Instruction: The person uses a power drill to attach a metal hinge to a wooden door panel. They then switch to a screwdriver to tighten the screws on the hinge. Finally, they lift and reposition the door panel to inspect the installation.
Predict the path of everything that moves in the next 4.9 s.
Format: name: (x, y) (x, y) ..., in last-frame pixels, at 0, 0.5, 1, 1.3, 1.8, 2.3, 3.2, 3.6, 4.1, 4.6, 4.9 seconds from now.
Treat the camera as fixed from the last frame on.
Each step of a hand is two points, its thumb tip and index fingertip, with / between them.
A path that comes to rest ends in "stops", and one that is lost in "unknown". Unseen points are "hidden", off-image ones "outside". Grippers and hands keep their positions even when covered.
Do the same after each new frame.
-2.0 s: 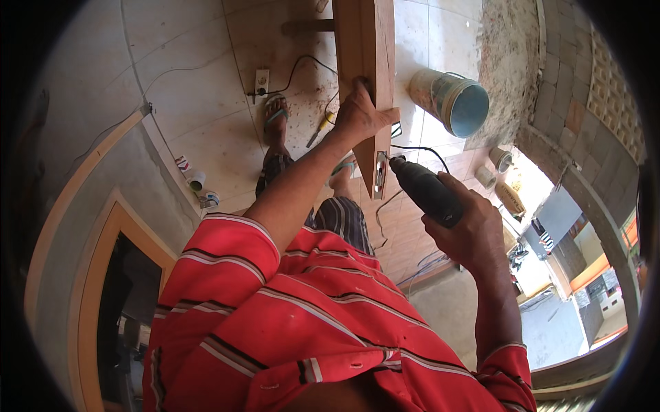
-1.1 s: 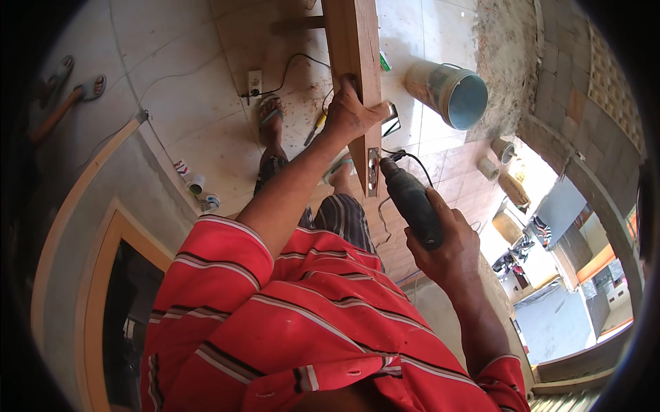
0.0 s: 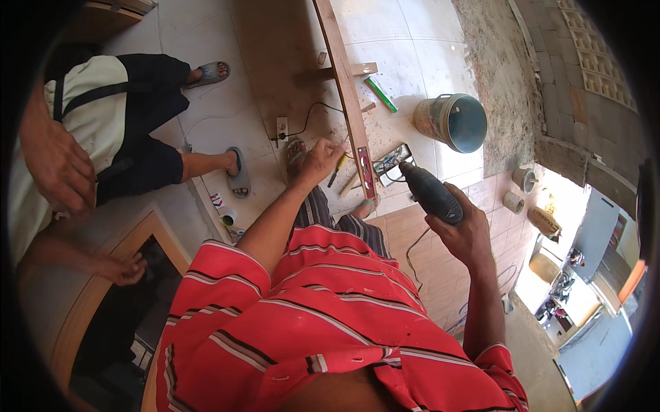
blue corded power drill: (431, 194) (463, 268) (459, 271) (449, 262) (439, 259) (443, 264) (427, 253) (420, 243) (412, 223) (420, 234) (410, 233)
white paint can with blue label: hidden hidden hidden hidden hidden hidden (368, 238) (368, 238) (309, 226) (311, 220) (311, 214)
left hand: (348, 149)/(333, 149) (362, 187)/(343, 178) (360, 184)/(344, 175) (340, 183)/(340, 179) (339, 189)/(340, 190) (335, 219)/(335, 213) (264, 179)/(256, 182) (329, 219)/(325, 217) (301, 250)/(298, 249) (313, 219)/(311, 217) (340, 215)/(340, 210)
right hand: (432, 220)/(445, 187) (463, 284)/(471, 265) (458, 284)/(466, 266) (449, 278)/(457, 261) (441, 275)/(448, 255) (438, 279)/(449, 261) (423, 262)/(424, 259) (417, 251)/(412, 247) (413, 233)/(403, 227) (418, 248)/(410, 236) (401, 247)/(393, 236)

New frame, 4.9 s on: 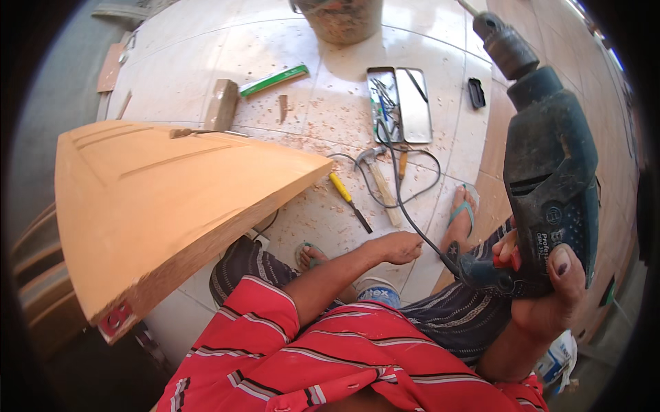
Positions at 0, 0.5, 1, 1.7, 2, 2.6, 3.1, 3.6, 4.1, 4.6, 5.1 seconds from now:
blue corded power drill: (550, 175) (498, 264) (412, 366) (397, 381) (374, 391) (369, 405) outside outside (424, 411) (421, 397) outside
wooden door panel: (160, 201) (160, 201) (160, 201) (160, 201) (160, 201) (160, 201) (160, 201) (157, 166) (167, 174) (173, 175) (167, 169)
small screw: hidden hidden (240, 268) (200, 284) (160, 257) (145, 249) (151, 239) (133, 285) (168, 238) (178, 223) (147, 257)
left hand: (421, 254)/(416, 247) (367, 276)/(363, 272) (216, 272)/(229, 269) (174, 287)/(183, 278) (155, 269)/(155, 246) (149, 269)/(158, 238) (156, 258)/(176, 244) (37, 217)/(81, 191) (30, 224)/(78, 208) (30, 224)/(78, 206) (29, 214)/(79, 201)
right hand: (565, 257)/(521, 237) (486, 320)/(523, 260) (417, 394)/(437, 345) (410, 406)/(431, 360) (389, 410)/(412, 377) outside/(413, 394) outside outside outside outside/(517, 409) outside

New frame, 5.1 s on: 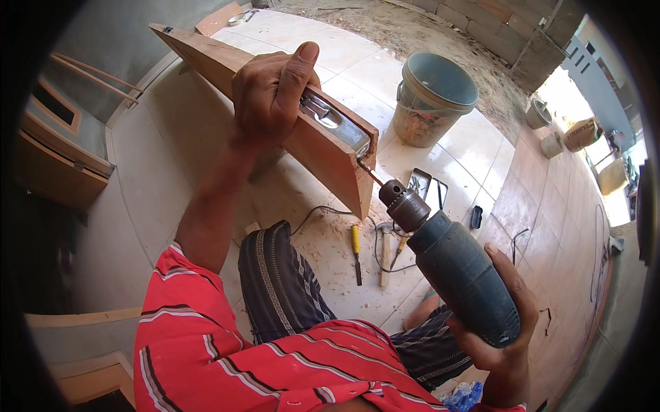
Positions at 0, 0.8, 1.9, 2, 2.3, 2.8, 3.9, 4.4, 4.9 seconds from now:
blue corded power drill: (464, 278) (511, 252) (506, 248) (506, 248) (505, 251) (504, 252) (495, 246) (504, 251) (505, 255)
wooden door panel: (299, 136) (291, 121) (278, 112) (277, 112) (266, 111) (269, 111) (275, 116) (269, 111) (264, 108)
left hand: (310, 48)/(310, 92) (249, 103)/(272, 77) (299, 89)/(281, 94) (297, 88)/(280, 93) (265, 72)/(259, 73) (292, 92)/(280, 89) (299, 101)/(289, 93) (296, 84)/(279, 92) (276, 74)/(267, 87)
right hand: (458, 326)/(492, 246) (511, 280)/(510, 249) (510, 278)/(504, 245) (511, 278)/(505, 246) (512, 279)/(506, 246) (509, 284)/(505, 248) (496, 274)/(495, 241) (505, 281)/(502, 247) (507, 285)/(505, 251)

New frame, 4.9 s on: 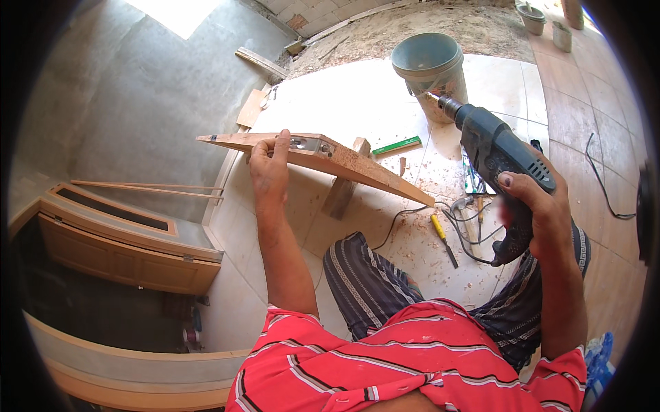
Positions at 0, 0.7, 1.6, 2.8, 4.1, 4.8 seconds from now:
blue corded power drill: (497, 153) (499, 152) (592, 171) (525, 164) (475, 204) (462, 202)
wooden door panel: (309, 158) (319, 156) (285, 166) stops
small screw: hidden hidden hidden (457, 118) (385, 158) (369, 160)
left hand: (282, 135)/(284, 144) (289, 141)/(295, 147) (465, 162)/(463, 161) (450, 123)/(452, 117) (371, 159)/(378, 156) (356, 164)/(366, 155)
right hand: (507, 178)/(507, 152) (507, 174)/(507, 149) (596, 208)/(586, 218) (535, 191)/(546, 171) (490, 245)/(490, 192) (480, 242)/(478, 187)

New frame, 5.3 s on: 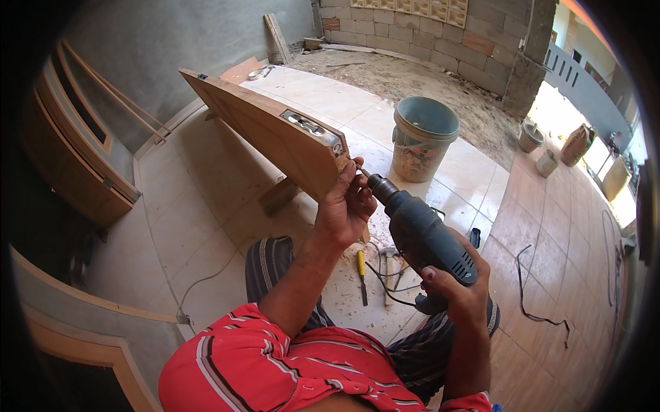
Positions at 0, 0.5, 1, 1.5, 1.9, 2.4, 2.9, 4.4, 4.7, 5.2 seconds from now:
blue corded power drill: (427, 238) (422, 231) (424, 229) (434, 227) (444, 228) (448, 231) (446, 230) (438, 230) (433, 232) (442, 228)
wooden door panel: (284, 140) (284, 140) (284, 140) (284, 140) (290, 147) (294, 150) stops
small screw: (354, 163) (347, 156) (345, 156) (339, 153) (346, 155) (346, 155) (344, 155) (345, 154) (343, 153) hidden
left hand: (346, 165)/(357, 161) (342, 161)/(351, 155) (341, 160)/(350, 155) (267, 153)/(293, 166) (303, 90)/(301, 119) (305, 88)/(303, 118) (305, 87)/(303, 118) (304, 87)/(303, 117) (304, 86)/(303, 116) (298, 87)/(300, 118)
right hand: (429, 273)/(438, 232) (421, 265)/(436, 222) (424, 262)/(437, 219) (430, 259)/(444, 207) (440, 260)/(452, 203) (444, 260)/(454, 197) (441, 260)/(451, 196) (430, 254)/(443, 192) (426, 258)/(439, 193) (454, 258)/(459, 210)

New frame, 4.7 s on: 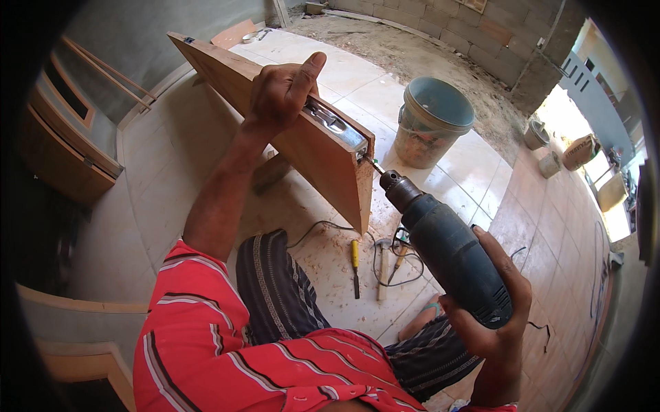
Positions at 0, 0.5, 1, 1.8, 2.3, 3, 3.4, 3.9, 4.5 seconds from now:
blue corded power drill: (454, 257) (464, 256) (482, 253) (429, 276) (420, 284) (421, 285) (404, 295) stops
wooden door panel: (299, 139) (300, 134) (287, 149) (301, 132) (275, 123) (266, 126) (263, 122) (256, 121) (273, 121)
left hand: (317, 58)/(311, 95) (308, 58)/(305, 97) (297, 100)/(300, 87) (278, 111)/(282, 90) (264, 112)/(271, 95) (278, 114)/(291, 93) (280, 112)/(291, 90) (274, 117)/(283, 91) (274, 115)/(282, 88)
right hand: (452, 306)/(480, 232) (480, 308)/(492, 248) (491, 247)/(483, 252) (438, 277)/(429, 275) (434, 284)/(428, 283) (439, 280)/(435, 287) (377, 115)/(367, 97) (353, 122)/(328, 112) (338, 105)/(326, 101)

